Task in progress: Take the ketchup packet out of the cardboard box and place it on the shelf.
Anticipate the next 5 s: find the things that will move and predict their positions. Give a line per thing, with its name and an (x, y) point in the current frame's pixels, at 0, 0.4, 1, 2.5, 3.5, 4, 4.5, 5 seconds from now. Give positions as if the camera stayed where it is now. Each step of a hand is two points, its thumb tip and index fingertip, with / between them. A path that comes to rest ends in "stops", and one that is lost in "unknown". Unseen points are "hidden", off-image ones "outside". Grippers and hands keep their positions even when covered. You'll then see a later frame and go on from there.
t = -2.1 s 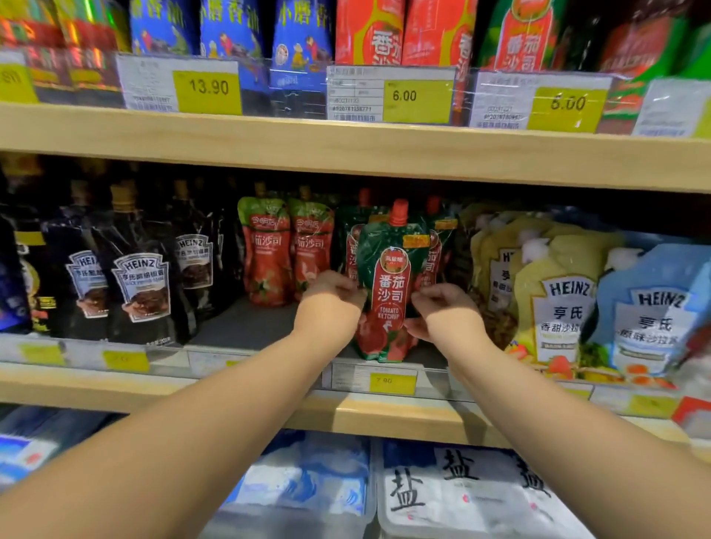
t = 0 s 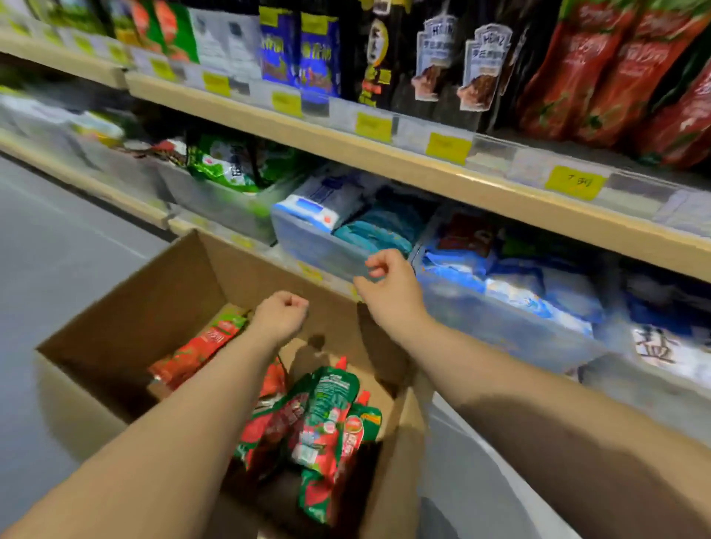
dark green ketchup pouch: (325, 417) (325, 417) (301, 423) (505, 164) (682, 117) (693, 115) outside outside

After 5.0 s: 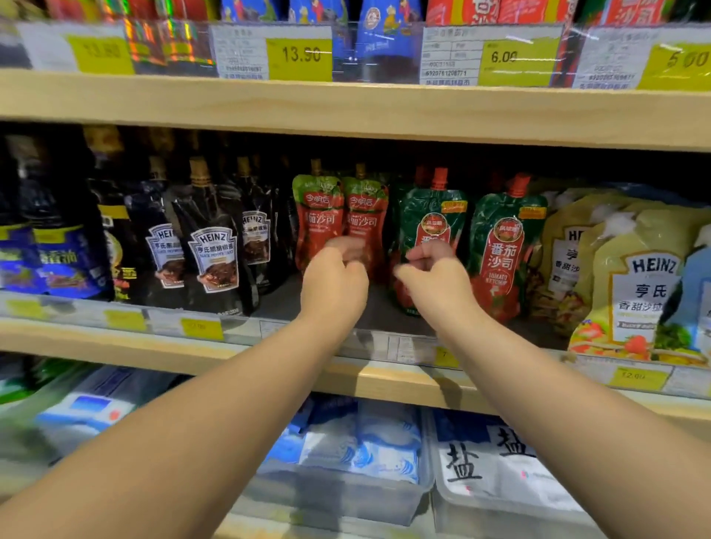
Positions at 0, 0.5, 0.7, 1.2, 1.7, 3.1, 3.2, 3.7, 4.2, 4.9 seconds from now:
red ketchup pouch with green top: outside outside outside outside outside (129, 449) (159, 431) (328, 271) (350, 257) (351, 249)
left hand: (349, 263)/(362, 241) (92, 449)/(101, 442) outside outside outside (107, 410)/(108, 428) (141, 384)/(140, 405) (302, 252)/(303, 234) (317, 265)/(324, 226) (331, 300)/(329, 295)
right hand: (397, 264)/(403, 254) (129, 434)/(135, 429) (48, 538)/(51, 538) outside outside (192, 431)/(186, 433) (218, 415)/(208, 435) (356, 271)/(347, 278) (373, 267)/(368, 270) (371, 290)/(372, 284)

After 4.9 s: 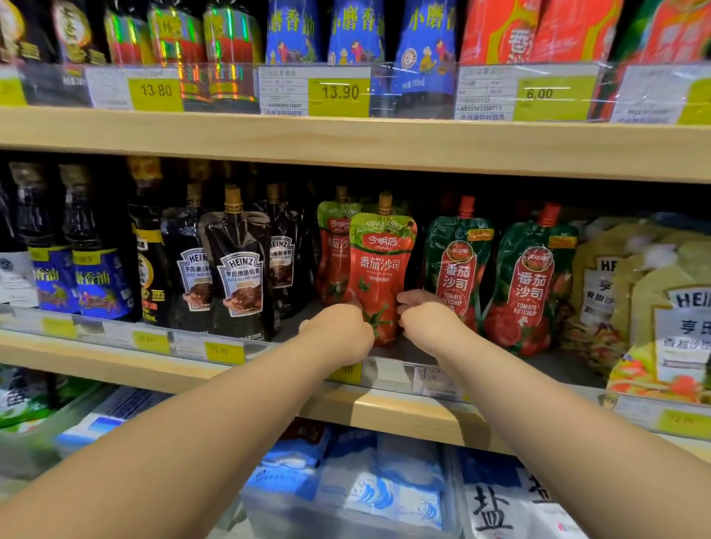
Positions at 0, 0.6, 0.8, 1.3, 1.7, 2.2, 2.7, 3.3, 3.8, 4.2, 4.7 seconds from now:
red ketchup pouch with green top: (379, 272) (393, 265) stops
red ketchup pouch with green top: outside outside outside outside outside outside outside (67, 489) (214, 348) (294, 263) (312, 274)
left hand: (359, 323)/(356, 318) (346, 296)/(353, 271) (269, 323)/(279, 304) outside outside outside outside (66, 523)/(74, 534) (196, 356)/(189, 373) (270, 283)/(272, 292) (294, 306)/(282, 291)
right hand: (399, 315)/(398, 309) (392, 291)/(392, 281) (328, 312)/(337, 308) (23, 525)/(17, 504) outside outside outside (110, 476)/(97, 492) (272, 342)/(259, 354) (340, 265)/(332, 269) (350, 295)/(350, 288)

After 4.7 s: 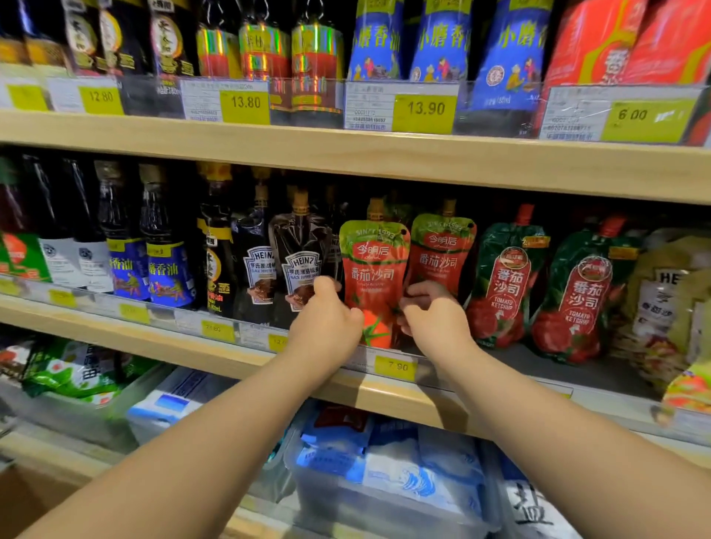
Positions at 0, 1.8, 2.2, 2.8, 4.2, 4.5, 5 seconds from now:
red ketchup pouch with green top: (373, 278) (375, 262) stops
dark green ketchup pouch: outside outside outside outside (336, 414) (458, 360) (549, 286)
left hand: (353, 307)/(340, 292) (164, 517)/(174, 504) outside outside (317, 358)/(317, 374) (439, 325)/(423, 344) (521, 277)/(495, 271)
right hand: (403, 298)/(403, 290) (185, 488)/(190, 491) outside outside (372, 388)/(365, 415) (490, 334)/(483, 366) (572, 276)/(561, 288)

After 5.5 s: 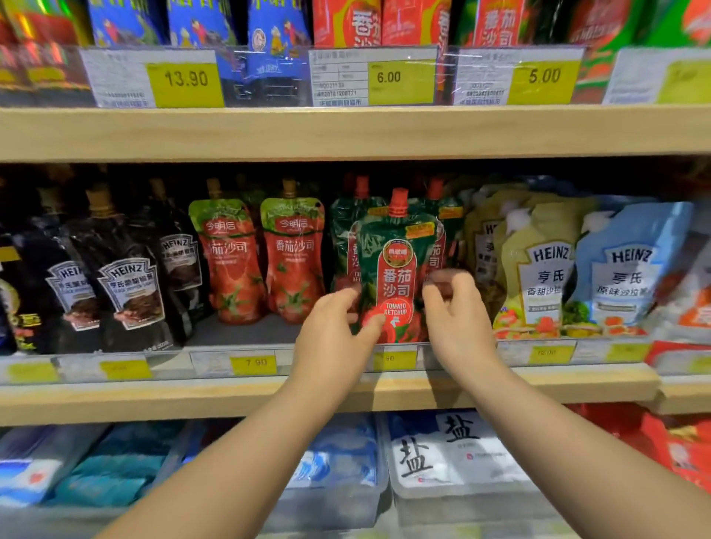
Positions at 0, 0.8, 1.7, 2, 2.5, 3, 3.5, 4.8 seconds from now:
dark green ketchup pouch: (397, 276) (439, 272) (460, 278) stops
dark green ketchup pouch: outside outside outside outside outside outside outside (195, 340)
left hand: (384, 308)/(359, 280) (405, 311)/(401, 273) (114, 488)/(128, 457) outside outside outside outside (195, 350)/(193, 355)
right hand: (429, 278)/(428, 273) (454, 287)/(455, 280) (186, 435)/(196, 433) outside outside outside outside (283, 334)/(268, 354)

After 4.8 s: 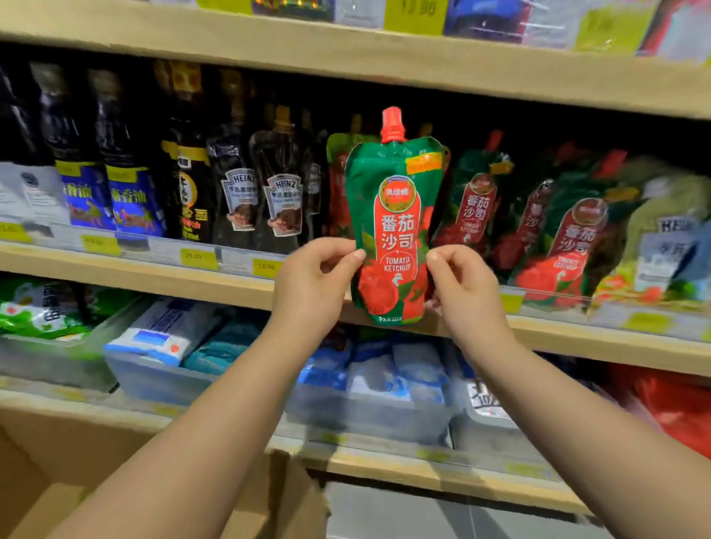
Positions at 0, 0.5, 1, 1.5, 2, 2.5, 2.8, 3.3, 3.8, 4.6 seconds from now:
dark green ketchup pouch: (394, 231) (471, 205) (472, 217) (507, 215) (520, 216) stops
red ketchup pouch with green top: outside outside outside outside outside outside outside outside (110, 529) (151, 331)
left hand: (361, 249)/(364, 251) (424, 215)/(427, 217) (422, 244)/(422, 221) (448, 249)/(454, 225) (435, 242)/(444, 205) (170, 389)/(191, 369) (41, 533)/(53, 518) outside outside (128, 339)/(135, 354)
right hand: (431, 250)/(423, 263) (486, 229)/(476, 236) (491, 249)/(486, 226) (501, 255)/(505, 231) (482, 256)/(488, 239) (227, 356)/(229, 345) (119, 513)/(120, 524) outside (158, 516)/(165, 525) (216, 351)/(205, 364)

